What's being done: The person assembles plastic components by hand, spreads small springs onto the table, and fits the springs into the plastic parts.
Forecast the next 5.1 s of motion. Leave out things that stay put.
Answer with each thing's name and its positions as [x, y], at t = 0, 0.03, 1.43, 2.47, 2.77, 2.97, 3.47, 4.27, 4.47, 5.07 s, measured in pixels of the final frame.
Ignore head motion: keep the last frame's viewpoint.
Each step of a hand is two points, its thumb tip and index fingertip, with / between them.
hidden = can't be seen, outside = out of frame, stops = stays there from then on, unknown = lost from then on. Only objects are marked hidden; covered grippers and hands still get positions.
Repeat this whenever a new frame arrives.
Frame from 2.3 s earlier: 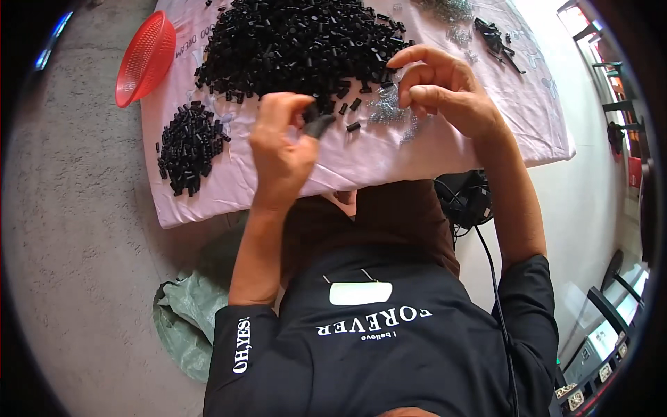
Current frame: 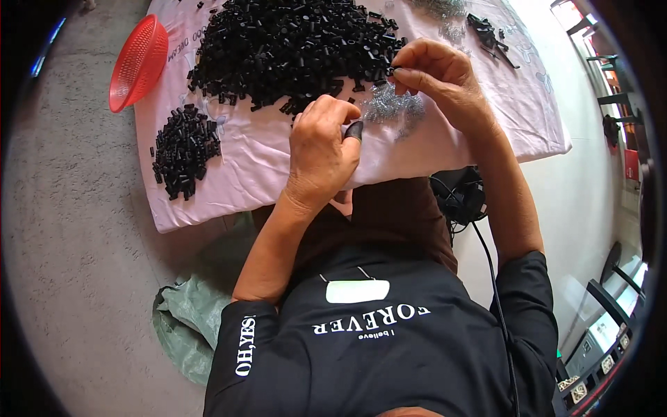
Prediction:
small black plastic part: [393, 71] [392, 71] hidden hidden hidden [384, 86] stops
left hand: [348, 133]/[355, 119] [348, 134]/[355, 119] [336, 141]/[349, 120] [337, 143]/[347, 123] [332, 139]/[348, 113] [337, 137]/[352, 112] stops

